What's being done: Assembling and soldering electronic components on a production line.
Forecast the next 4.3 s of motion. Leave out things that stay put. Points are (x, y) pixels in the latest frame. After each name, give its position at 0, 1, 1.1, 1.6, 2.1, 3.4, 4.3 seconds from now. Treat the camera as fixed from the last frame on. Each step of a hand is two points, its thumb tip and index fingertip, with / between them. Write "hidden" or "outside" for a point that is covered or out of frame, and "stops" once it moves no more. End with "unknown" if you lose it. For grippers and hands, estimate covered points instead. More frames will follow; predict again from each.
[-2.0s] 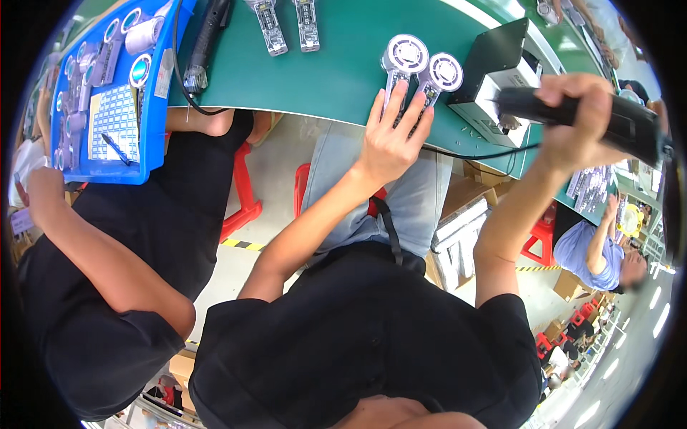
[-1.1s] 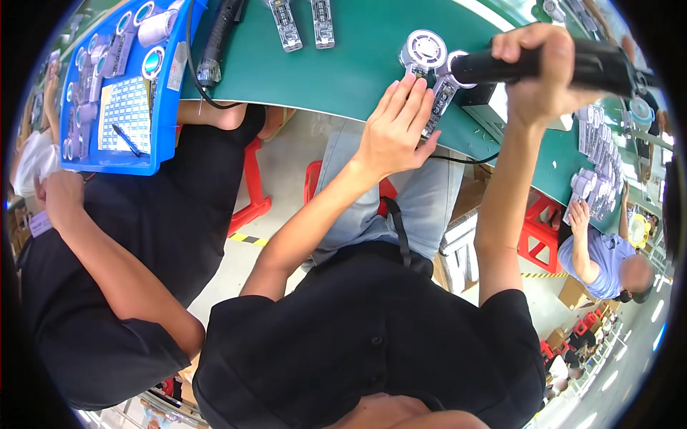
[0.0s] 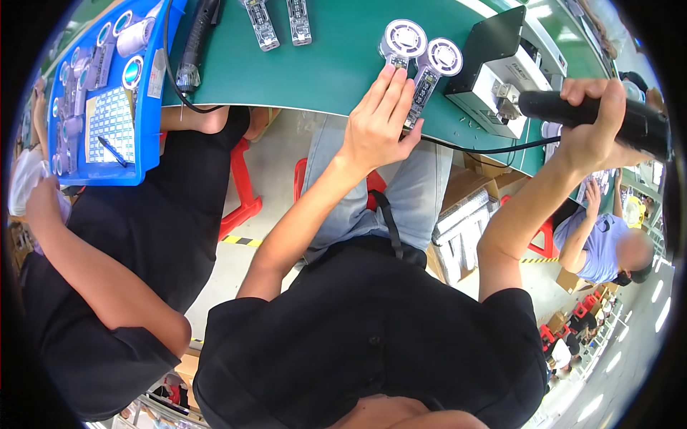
black electric screwdriver: (593, 116) (586, 123) (585, 120) (517, 38) (475, 18) (582, 102) (532, 114)
lilac handheld fan: (432, 75) (435, 76) (435, 76) (431, 77) (433, 78) (432, 59) (433, 56)
right hand: (607, 77)/(607, 81) (612, 106)/(639, 106) (619, 114)/(635, 98) (536, 10)/outside outside (607, 82)/(625, 75) (538, 95)/(595, 82)

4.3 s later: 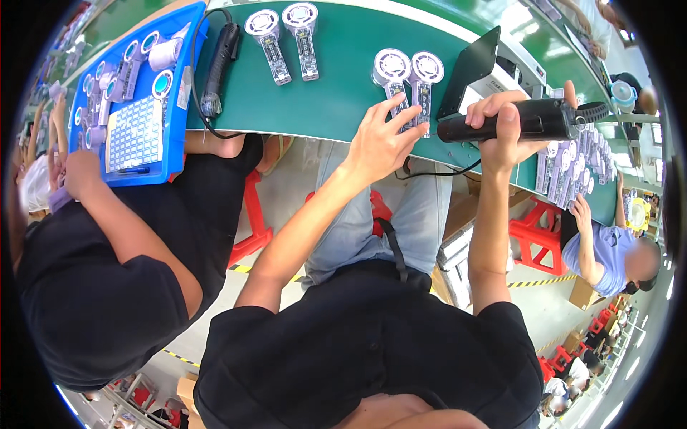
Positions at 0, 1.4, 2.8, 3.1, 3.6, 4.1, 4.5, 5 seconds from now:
black electric screwdriver: (507, 122) (574, 125) (560, 114) (540, 126) (506, 126) (496, 131) (500, 131) (560, 122)
right hand: (507, 103)/(563, 81) (585, 98)/(619, 97) (574, 87)/(603, 81) (565, 104)/(590, 86) (503, 102)/(556, 77) (480, 119)/(529, 86) (484, 117)/(531, 82) (570, 91)/(609, 91)

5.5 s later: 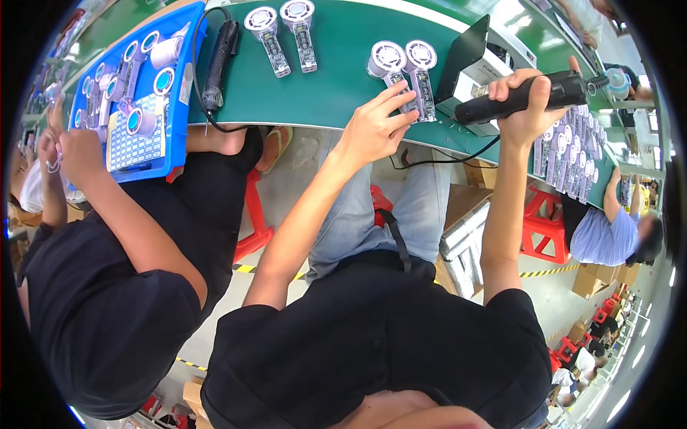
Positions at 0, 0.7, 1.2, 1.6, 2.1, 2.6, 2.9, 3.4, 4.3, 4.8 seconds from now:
black electric screwdriver: (522, 99) (495, 98) (512, 98) (549, 93) (516, 100) (487, 100) (481, 115) (495, 115) (542, 202) (578, 133)
lilac handheld fan: (392, 76) (391, 75) (389, 76) (392, 75) (391, 76) (392, 76) (391, 76) (387, 74) outside hidden
lilac handheld fan: (419, 74) (419, 74) (419, 74) (419, 74) (419, 74) (419, 74) (419, 74) (414, 72) outside hidden
lilac handheld fan: (266, 36) (266, 36) (266, 36) (266, 36) (266, 36) (266, 36) (266, 36) (266, 36) (266, 36) (285, 40)
lilac handheld fan: (301, 30) (301, 30) (301, 30) (301, 30) (301, 30) (301, 30) (301, 30) (301, 30) (301, 30) (315, 36)
left hand: (405, 125)/(416, 116) (406, 125)/(415, 118) (404, 125)/(412, 118) (406, 124)/(414, 119) (406, 126)/(415, 118) (406, 126)/(413, 119) (406, 124)/(414, 119) (422, 132)/(425, 98) outside (325, 64)/(321, 35)
right hand: (540, 77)/(567, 56) (498, 81)/(534, 53) (531, 81)/(560, 59) (557, 64)/(590, 59) (543, 83)/(565, 54) (489, 86)/(522, 47) (463, 108)/(513, 69) (505, 125)/(530, 80) (563, 218)/(567, 195) (586, 115)/(584, 108)

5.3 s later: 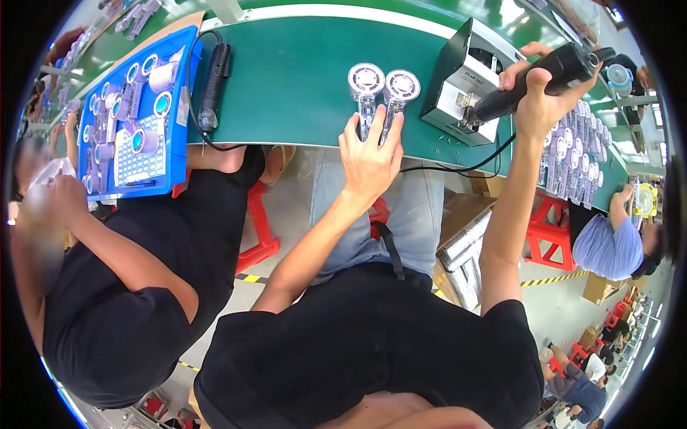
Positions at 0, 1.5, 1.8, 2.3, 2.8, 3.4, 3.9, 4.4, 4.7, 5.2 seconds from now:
black electric screwdriver: (534, 85) (457, 76) (461, 77) (536, 92) (530, 101) (532, 90) (450, 65) (433, 62) (425, 62) (556, 98)
left hand: (391, 141)/(400, 116) (398, 145)/(406, 123) (399, 143)/(406, 122) (398, 147)/(405, 120) (401, 153)/(408, 121) unknown
right hand: (538, 69)/(586, 50) (447, 55)/(448, 54) (456, 59)/(487, 35) (534, 56)/(592, 55) (548, 70)/(583, 64) (549, 56)/(570, 58) (440, 43)/(482, 7) (409, 42)/(490, 1) (396, 44)/outside (562, 59)/(600, 66)

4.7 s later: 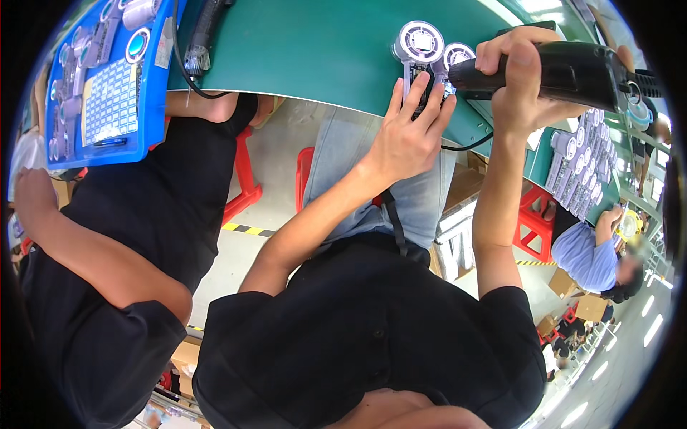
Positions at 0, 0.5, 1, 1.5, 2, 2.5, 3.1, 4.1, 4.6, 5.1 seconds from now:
black electric screwdriver: (537, 72) (618, 156) (601, 132) (575, 99) (540, 42) (524, 52) (508, 37) (534, 128) (529, 136) (522, 146)
left hand: (435, 133)/(451, 101) (431, 124)/(454, 92) (428, 132)/(450, 101) (431, 136)/(440, 90) (431, 138)/(440, 90) (428, 144)/(439, 91) (420, 138)/(433, 88) (427, 122)/(432, 88) stops
right hand: (520, 38)/(608, 41) (643, 136)/(661, 156) (624, 113)/(650, 127) (611, 87)/(635, 82) unknown

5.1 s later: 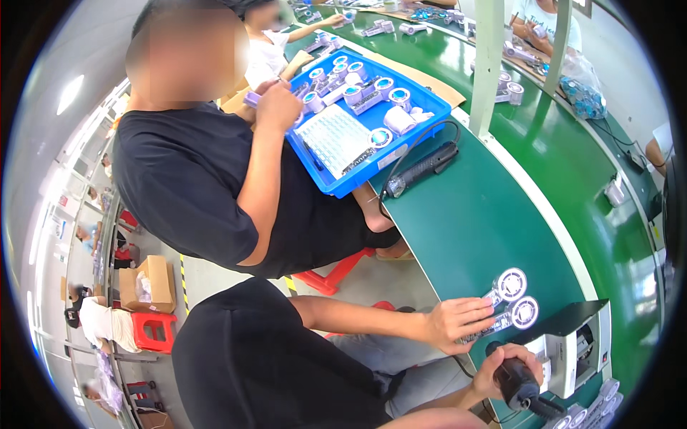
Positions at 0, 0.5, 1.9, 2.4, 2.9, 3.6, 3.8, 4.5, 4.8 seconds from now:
black electric screwdriver: (513, 378) (525, 399) (581, 396) (576, 376) (558, 289) (544, 281) (557, 322) (584, 378) (551, 385)
lilac handheld fan: (509, 319) (505, 306) (509, 314) (509, 314) (512, 317) (508, 320) (509, 316) (520, 307) (521, 308)
left hand: (473, 337)/(492, 317) (472, 324)/(491, 308) (476, 330)/(495, 316) (475, 332)/(495, 316) (478, 336)/(498, 321) (477, 342)/(496, 322) (482, 329)/(494, 315) (479, 342)/(492, 339) (481, 342)/(492, 340)
right hand: (499, 350)/(537, 358) (527, 371)/(551, 389) unknown

